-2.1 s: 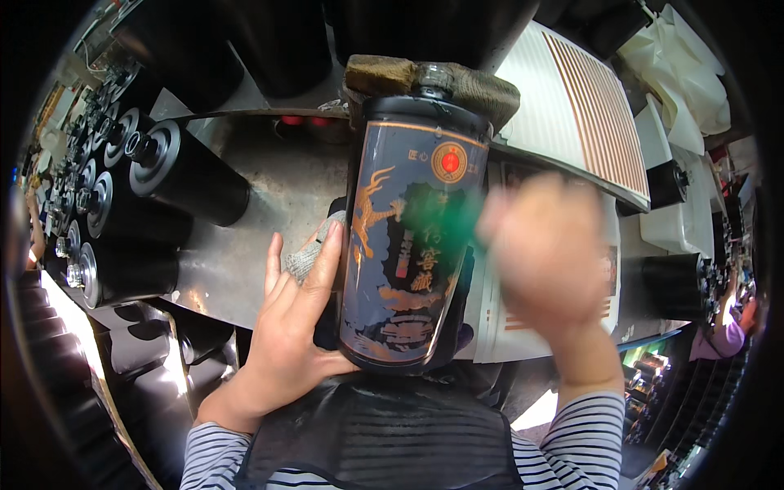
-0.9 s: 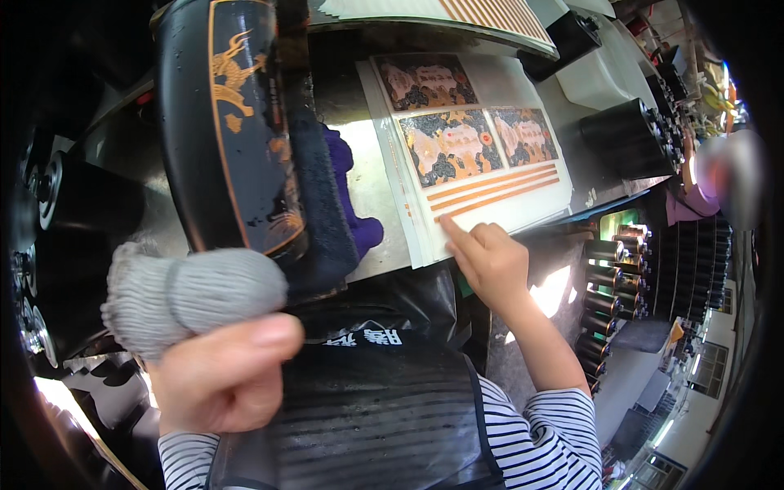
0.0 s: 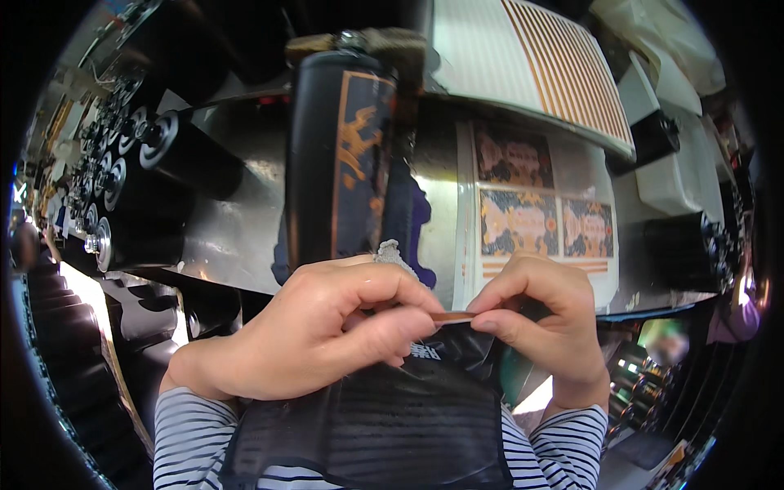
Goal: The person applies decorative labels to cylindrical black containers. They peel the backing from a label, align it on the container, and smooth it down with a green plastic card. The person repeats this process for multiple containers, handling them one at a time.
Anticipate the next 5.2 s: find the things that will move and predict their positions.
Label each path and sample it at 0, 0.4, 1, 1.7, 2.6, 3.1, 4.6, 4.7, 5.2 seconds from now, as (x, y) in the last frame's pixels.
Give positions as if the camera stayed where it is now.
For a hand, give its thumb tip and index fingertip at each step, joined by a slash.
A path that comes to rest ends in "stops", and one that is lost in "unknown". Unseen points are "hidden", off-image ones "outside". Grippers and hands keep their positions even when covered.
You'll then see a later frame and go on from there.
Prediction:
green plastic card: hidden (485, 173) (439, 119) (440, 119) (446, 126) (470, 114) (509, 149) (510, 151) (496, 158)
thin gold decal strip: (453, 317) (412, 134) (407, 137) (411, 140) (405, 128) (419, 125) (405, 117) (405, 116) (425, 119)
left hand: (419, 319)/(427, 318) (315, 90)/(304, 109) (312, 84)/(294, 94) (312, 96)/(291, 100) (354, 152)/(351, 83) (336, 164)/(361, 93) (365, 176)/(411, 100) (376, 175)/(425, 104) (349, 190)/(329, 79)
right hand: (473, 321)/(480, 306) (421, 97)/(432, 103) (392, 82)/(411, 85) (393, 86)/(415, 89) (395, 87)/(427, 85) (426, 45)/(433, 85) (460, 75)/(460, 96) (460, 72)/(459, 94) (444, 88)/(454, 100)

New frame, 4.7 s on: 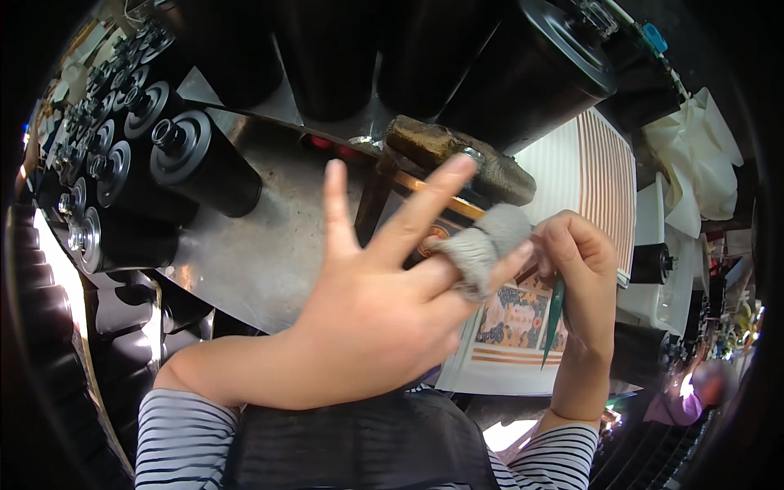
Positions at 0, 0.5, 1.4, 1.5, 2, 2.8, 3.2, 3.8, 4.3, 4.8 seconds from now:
black bottle with dragon label: (419, 269) (416, 277) (416, 271) (418, 274) (426, 281) (421, 278) (414, 269) (408, 282) (417, 284) (411, 270)
green plastic card: (554, 316) (544, 323) (544, 318) (542, 316) (527, 317) (508, 320) (449, 384) (525, 313) (572, 256) (519, 241)
thin gold decal strip: (456, 203) (482, 221) (453, 201) (462, 203) (463, 210) (430, 195) (447, 197) (460, 213) (461, 202) (436, 198)
left hand: (444, 304)/(513, 262) (416, 311)/(437, 196) (430, 296)/(506, 241) (443, 302)/(508, 229) (414, 288)/(471, 222) (412, 282)/(477, 230) (434, 290)/(414, 165) (444, 214)/(436, 194) (455, 281)/(430, 153) (427, 294)/(382, 174)
right hand: (545, 226)/(533, 240) (529, 241)/(528, 249) (542, 227)/(524, 239) (547, 225)/(527, 238) (521, 225)/(510, 231) (496, 229)/(499, 233) (440, 313)/(488, 241) (427, 315)/(483, 233) (601, 223)/(574, 208) (527, 213)/(561, 189)

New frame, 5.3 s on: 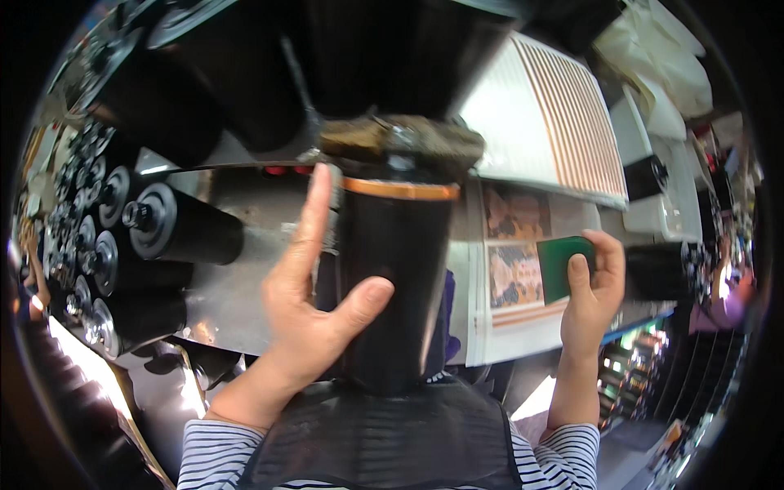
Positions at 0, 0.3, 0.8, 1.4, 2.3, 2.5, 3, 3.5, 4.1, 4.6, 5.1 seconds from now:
black bottle with dragon label: (394, 269) (403, 279) (390, 290) (390, 290) (390, 290) (390, 290) (390, 290) (390, 290) (392, 290) (394, 274) (389, 292)
green plastic card: (564, 266) (553, 302) (529, 365) (493, 431) (452, 440) (450, 433) (446, 417) hidden hidden (462, 396) (464, 410)
thin gold decal strip: (399, 190) (456, 191) (439, 196) (439, 196) (439, 196) (439, 196) (439, 196) (439, 196) (413, 183) hidden hidden
thin gold decal strip: (527, 322) (527, 322) (562, 379) (461, 422) (385, 419) (387, 397) (379, 390) (347, 395) (368, 400) (389, 388) (390, 393)
left hand: (390, 282)/(326, 177) (379, 260)/(423, 191) (477, 410)/(486, 393) (417, 402)/(420, 397) (374, 395)/(354, 393) (365, 377)/(341, 380) (359, 370)/(338, 348) (375, 394)/(399, 384) (360, 394)/(376, 374) (412, 376)/(437, 372) (369, 389)/(372, 370)
right hand: (572, 256)/(582, 238) (524, 333)/(522, 327) (498, 385)/(507, 380) (463, 410)/(466, 388) (420, 400)/(429, 390) (419, 382)/(432, 374) (414, 374)/(438, 367) (417, 373)/(444, 367) (416, 373)/(444, 364) (442, 340)/(440, 350) (423, 371)/(434, 362)

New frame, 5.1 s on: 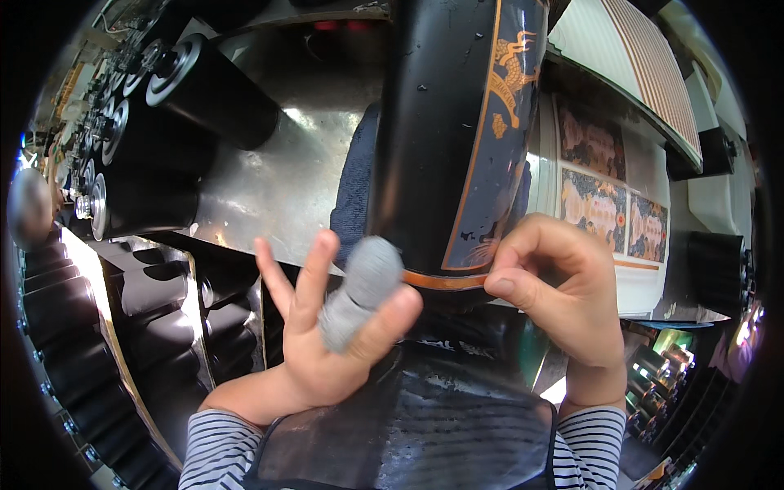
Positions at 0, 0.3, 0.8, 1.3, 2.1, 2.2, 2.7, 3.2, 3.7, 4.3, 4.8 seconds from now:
black bottle with dragon label: (456, 141) (456, 135) (465, 135) (463, 132) (463, 137) (466, 139) (465, 134) (468, 139) (463, 137) (456, 141) (472, 119)
green plastic card: (533, 355) (539, 350) hidden hidden hidden hidden (520, 347) hidden hidden (521, 358) (548, 343)
thin gold decal strip: (443, 282) (424, 278) (466, 281) (435, 279) (444, 285) (429, 282) (431, 283) (443, 287) (418, 280) (431, 292) (444, 280)
left hand: (398, 309)/(409, 272) (459, 313)/(499, 285) (413, 322)/(437, 299) (405, 283)/(382, 203) (390, 313)/(411, 282) (413, 326)/(442, 310) (406, 298)/(384, 220) (440, 274)/(404, 163) (450, 311)/(485, 292) (426, 326)/(437, 297) (450, 285)/(401, 92)
right hand: (486, 281)/(500, 274) (523, 256)/(509, 261) (493, 282)/(501, 273) (485, 285)/(503, 279) (484, 286)/(502, 277) (491, 281)/(503, 276) (477, 289)/(504, 278) (483, 297)/(499, 283) (508, 284)/(503, 278) (477, 295)/(497, 289) (502, 286)/(516, 282)

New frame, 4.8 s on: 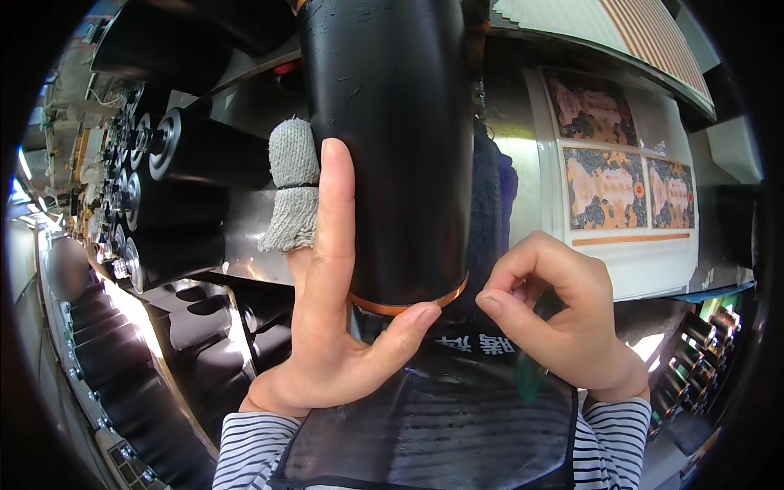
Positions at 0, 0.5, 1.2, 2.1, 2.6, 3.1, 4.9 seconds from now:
black bottle with dragon label: (394, 153) (395, 154) (395, 156) (388, 159) (392, 153) (389, 152) (607, 458)
green plastic card: (535, 355) (559, 341) (488, 320) (498, 321) (497, 328) (482, 342) (600, 463)
thin gold decal strip: (404, 309) (402, 308) (395, 295) (397, 309) (401, 307) (398, 302) hidden
left hand: (426, 306)/(327, 145) (417, 297)/(333, 143) (407, 265)/(346, 145) (422, 276)/(303, 141) (427, 291)/(328, 155) (419, 346)/(284, 160) unknown
right hand: (482, 300)/(498, 294) (534, 229)/(530, 235) (496, 307)/(516, 286) (501, 303)/(516, 282) (503, 305)/(519, 283) (495, 311)/(521, 288) (613, 468)/(607, 470)

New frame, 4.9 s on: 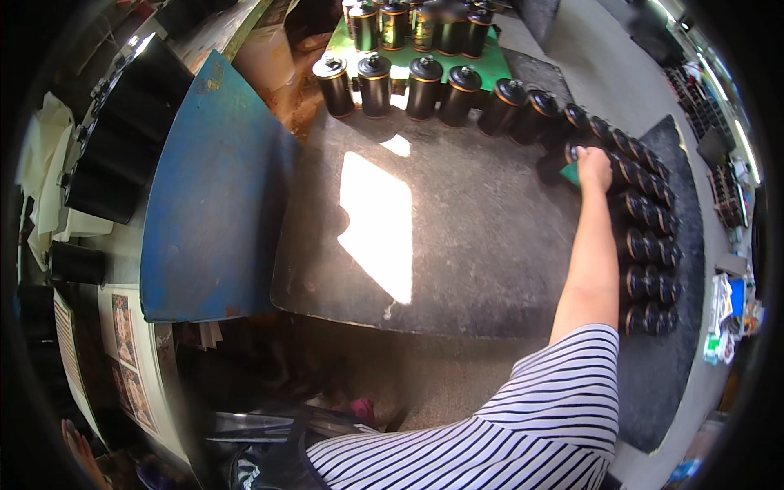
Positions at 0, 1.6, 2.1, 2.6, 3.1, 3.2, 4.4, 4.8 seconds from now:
green plastic card: (571, 174) hidden (155, 378) (149, 282) (85, 399) (86, 424) (118, 484) outside
plain black bottle: hidden (145, 483) (161, 485) outside (139, 489) stops
decorative dragon label: (124, 332) (124, 332) (124, 332) (144, 293) (95, 396) (93, 417) (139, 489) (140, 478)
right hand: (576, 144)/(583, 151) (163, 485)/(135, 468) (131, 357)/(127, 343) (128, 272)/(132, 261) (66, 377)/(66, 374) (71, 405)/(70, 402) (105, 474)/(106, 470) outside/(152, 489)

